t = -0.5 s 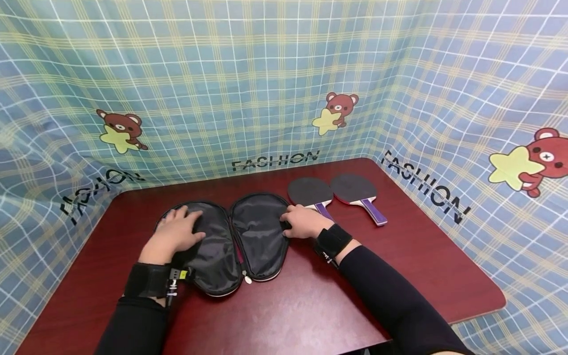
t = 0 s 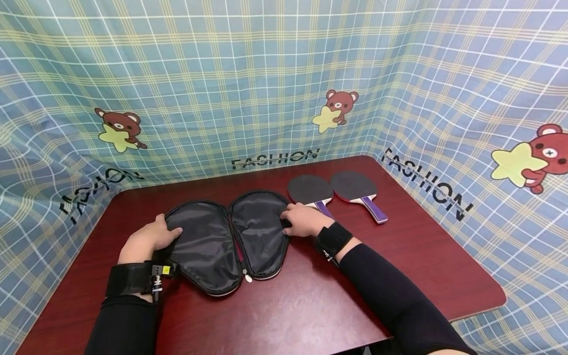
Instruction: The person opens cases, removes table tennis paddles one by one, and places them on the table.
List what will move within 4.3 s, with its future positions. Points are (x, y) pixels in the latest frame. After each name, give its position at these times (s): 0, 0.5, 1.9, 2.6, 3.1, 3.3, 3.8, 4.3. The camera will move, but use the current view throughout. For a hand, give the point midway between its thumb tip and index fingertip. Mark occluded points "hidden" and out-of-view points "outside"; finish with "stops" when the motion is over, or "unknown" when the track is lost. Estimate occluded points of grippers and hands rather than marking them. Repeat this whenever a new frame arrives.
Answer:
maroon and black paddle case: (233, 239) (233, 238) (247, 233) (256, 228) (262, 230) stops
left hand: (170, 223) (173, 218) (218, 190) (245, 187) (261, 197) (266, 207) (264, 225) (264, 230)
right hand: (282, 226) (283, 227) (283, 227) (283, 227) (284, 228) (283, 229) (286, 228) (292, 219)

